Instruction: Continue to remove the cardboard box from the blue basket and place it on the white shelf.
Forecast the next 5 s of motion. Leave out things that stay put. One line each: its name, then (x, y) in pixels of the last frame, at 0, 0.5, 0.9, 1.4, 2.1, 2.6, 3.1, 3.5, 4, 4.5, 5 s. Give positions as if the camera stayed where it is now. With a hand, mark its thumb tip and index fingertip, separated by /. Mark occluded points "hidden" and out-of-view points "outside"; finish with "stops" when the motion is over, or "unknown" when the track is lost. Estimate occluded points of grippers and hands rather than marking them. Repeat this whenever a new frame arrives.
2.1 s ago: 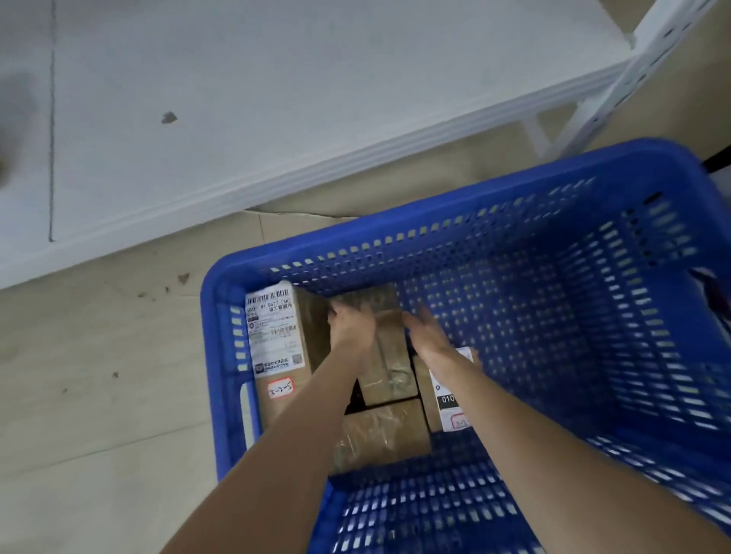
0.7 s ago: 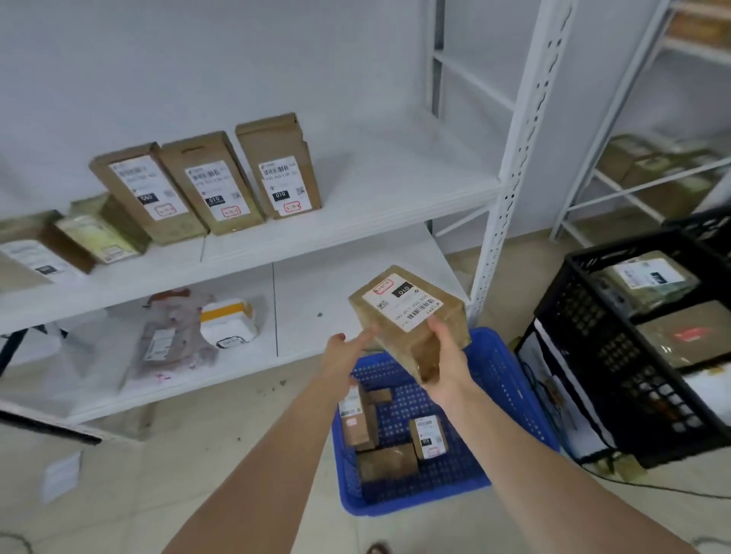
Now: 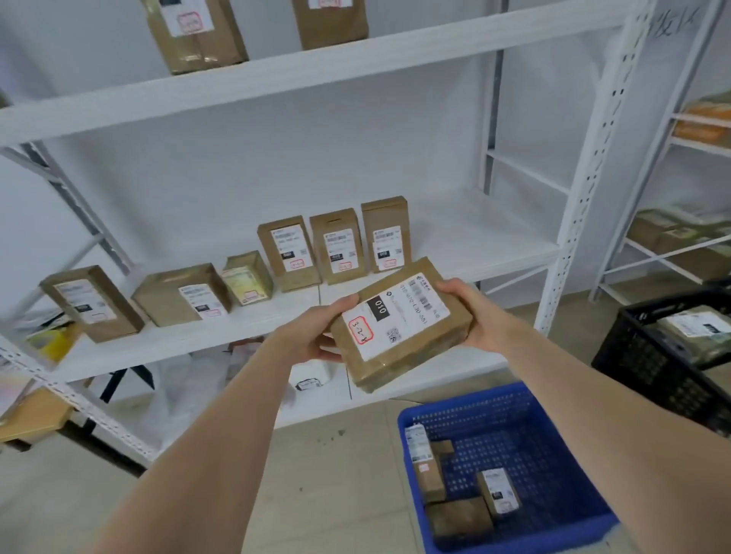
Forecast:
medium cardboard box labeled 3-2-8: (400, 323) (343, 255) (321, 236) (186, 196) outside outside outside outside outside outside outside
left hand: (362, 299)/(363, 323) (303, 262)/(316, 279) (288, 239)/(294, 250) (139, 203)/(159, 214) outside outside outside outside outside (30, 7)/(60, 17) outside
right hand: (432, 282)/(421, 294) (342, 279)/(351, 273) (336, 257)/(344, 246) (200, 222)/(232, 192) outside/(16, 92) outside outside outside outside (81, 33)/outside outside

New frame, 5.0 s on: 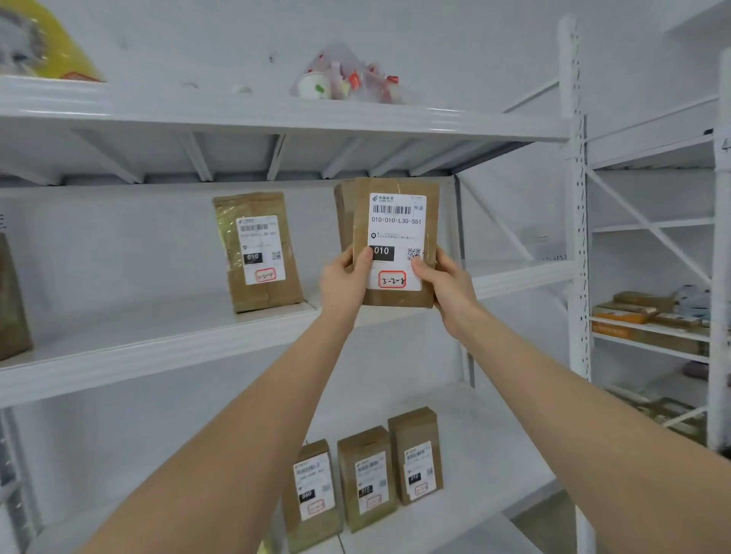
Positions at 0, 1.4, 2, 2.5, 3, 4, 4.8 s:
medium cardboard box labeled 3-2-8: (394, 242) (484, 232) (482, 238) (478, 239) (469, 240) (468, 239) (467, 245)
left hand: (369, 247)/(374, 248) (469, 242)/(468, 238) (471, 247)/(458, 241) (469, 249)/(455, 248) (458, 251)/(446, 250) (457, 252)/(439, 252) (509, 345)/(504, 327)
right hand: (410, 263)/(415, 241) (504, 241)/(494, 228) (501, 240)/(494, 238) (504, 242)/(496, 239) (492, 243)/(486, 241) (488, 250)/(488, 241) (540, 344)/(539, 317)

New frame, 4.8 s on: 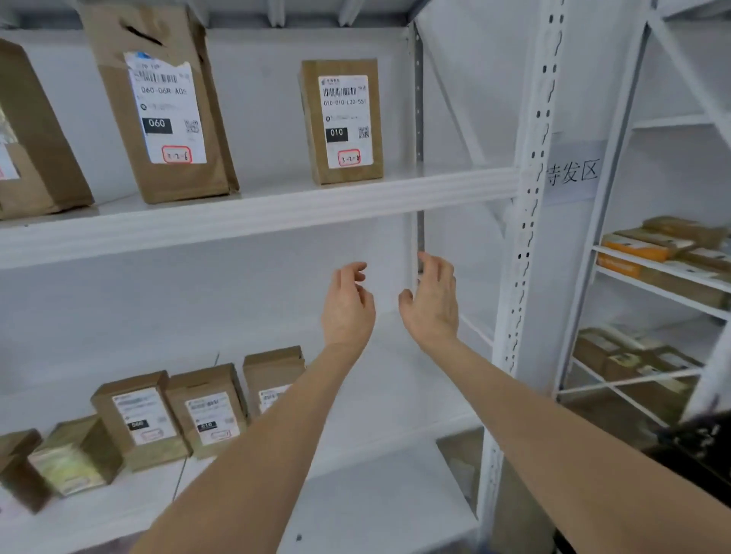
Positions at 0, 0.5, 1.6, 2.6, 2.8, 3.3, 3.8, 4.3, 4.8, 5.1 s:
left hand: (359, 290)/(361, 263) (405, 475)/(401, 455) outside outside/(383, 537) outside/(378, 534) (348, 538)/(337, 523) (176, 445)/(155, 422) (27, 383)/(35, 365) outside outside
right hand: (410, 292)/(422, 252) (441, 470)/(442, 429) outside outside/(434, 553) outside (392, 533)/(393, 512) (221, 463)/(231, 446) (107, 371)/(139, 379) outside outside

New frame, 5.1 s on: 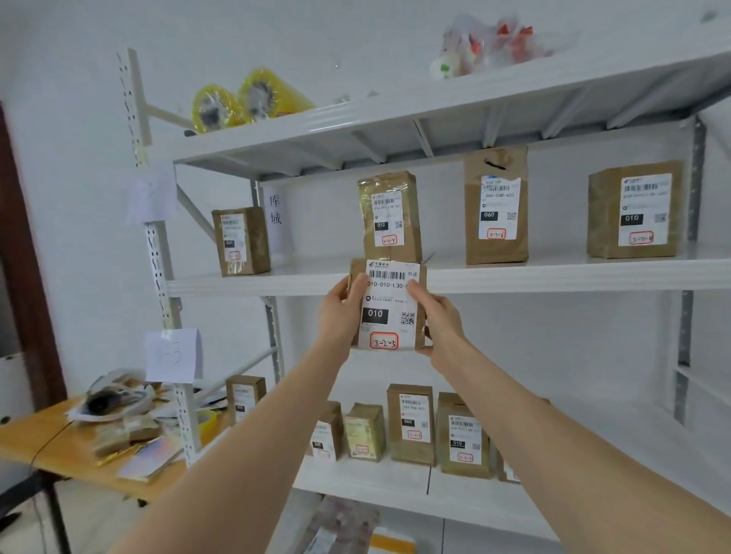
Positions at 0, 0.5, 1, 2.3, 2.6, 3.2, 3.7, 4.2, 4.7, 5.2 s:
small cardboard box labeled 3-2-3: (387, 304) (327, 274) (307, 230) (306, 246) (314, 249) (313, 249) (318, 248) (326, 249) stops
left hand: (364, 275)/(371, 280) (310, 250)/(324, 257) (294, 212)/(306, 214) (298, 229)/(308, 230) (306, 235)/(305, 234) (307, 245)/(310, 240) (313, 245)/(313, 239) (320, 257)/(319, 240) stops
right hand: (409, 285)/(415, 298) (346, 258)/(356, 264) (324, 214)/(333, 218) (328, 231)/(323, 238) (332, 235)/(345, 230) (337, 243)/(334, 252) (344, 243)/(334, 250) (351, 244)/(343, 249) (353, 244)/(353, 246) (354, 245)/(356, 246)

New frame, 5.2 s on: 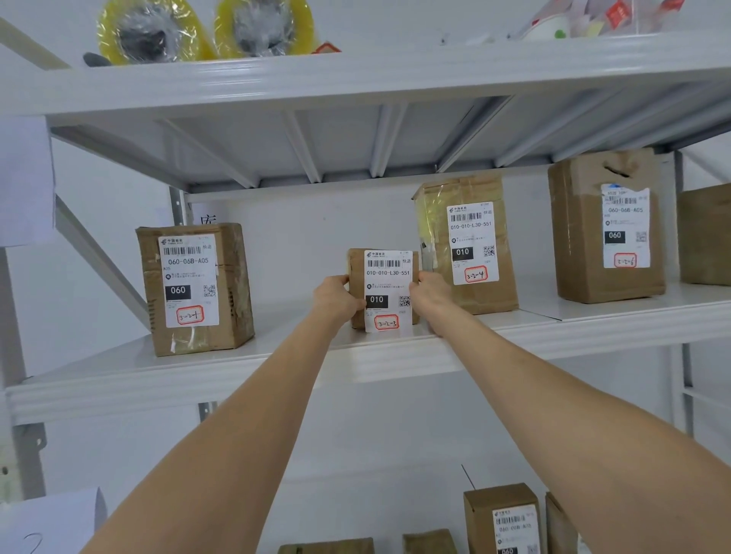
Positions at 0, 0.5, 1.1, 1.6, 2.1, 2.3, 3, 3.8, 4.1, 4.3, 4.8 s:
left hand: (363, 305)/(353, 280) (358, 306)/(361, 300) (368, 273)/(363, 254) (579, 378)/(576, 348) outside outside outside outside outside outside outside
right hand: (418, 283)/(410, 284) (408, 292)/(408, 284) (427, 288)/(451, 259) (649, 397)/(668, 354) outside outside outside outside outside outside outside

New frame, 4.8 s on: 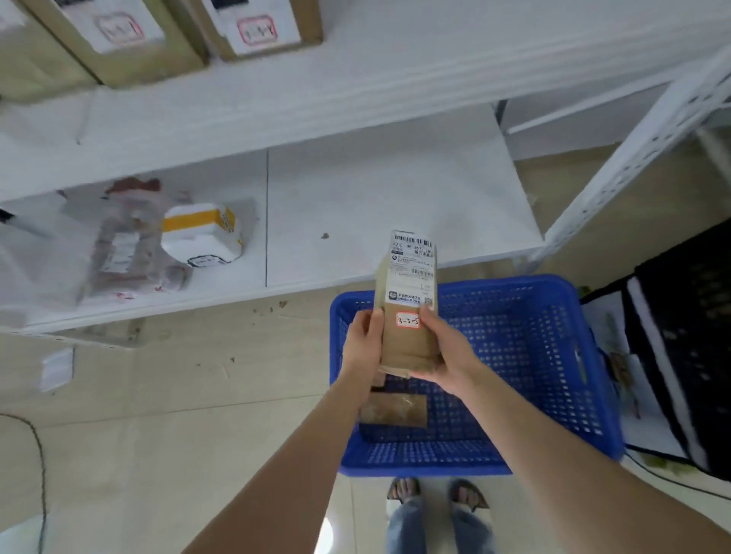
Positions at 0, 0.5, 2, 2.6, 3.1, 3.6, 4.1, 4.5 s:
tall narrow cardboard box labeled 3-2-5: (408, 303) (419, 262) hidden hidden hidden hidden hidden hidden
left hand: (379, 307)/(388, 315) (363, 266)/(382, 283) unknown
right hand: (416, 310)/(406, 318) (450, 276)/(428, 292) unknown

